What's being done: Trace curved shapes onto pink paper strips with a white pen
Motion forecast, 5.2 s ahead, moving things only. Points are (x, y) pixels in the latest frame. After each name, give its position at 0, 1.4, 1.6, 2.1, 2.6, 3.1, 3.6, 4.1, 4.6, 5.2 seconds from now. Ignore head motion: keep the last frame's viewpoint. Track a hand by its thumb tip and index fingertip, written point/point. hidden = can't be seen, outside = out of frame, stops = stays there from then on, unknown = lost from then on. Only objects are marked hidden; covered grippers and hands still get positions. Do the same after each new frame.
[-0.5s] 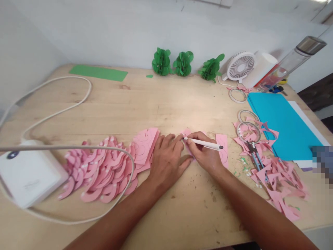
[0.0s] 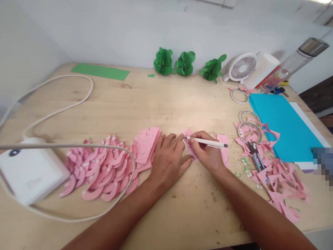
white pen: (207, 142) (208, 144) (208, 144) (209, 144) (209, 144) (207, 146) (220, 138) (217, 151) (215, 151) (213, 151)
left hand: (189, 156)/(186, 150) (190, 156)/(187, 145) stops
right hand: (192, 140)/(190, 141) (195, 142)/(192, 144) (195, 142)/(193, 144) (196, 142)/(194, 145) (196, 142)/(194, 146) (192, 144)/(191, 148) (201, 136)/(201, 139) (200, 148)/(200, 149) (197, 149)/(197, 151) (197, 149)/(197, 152)

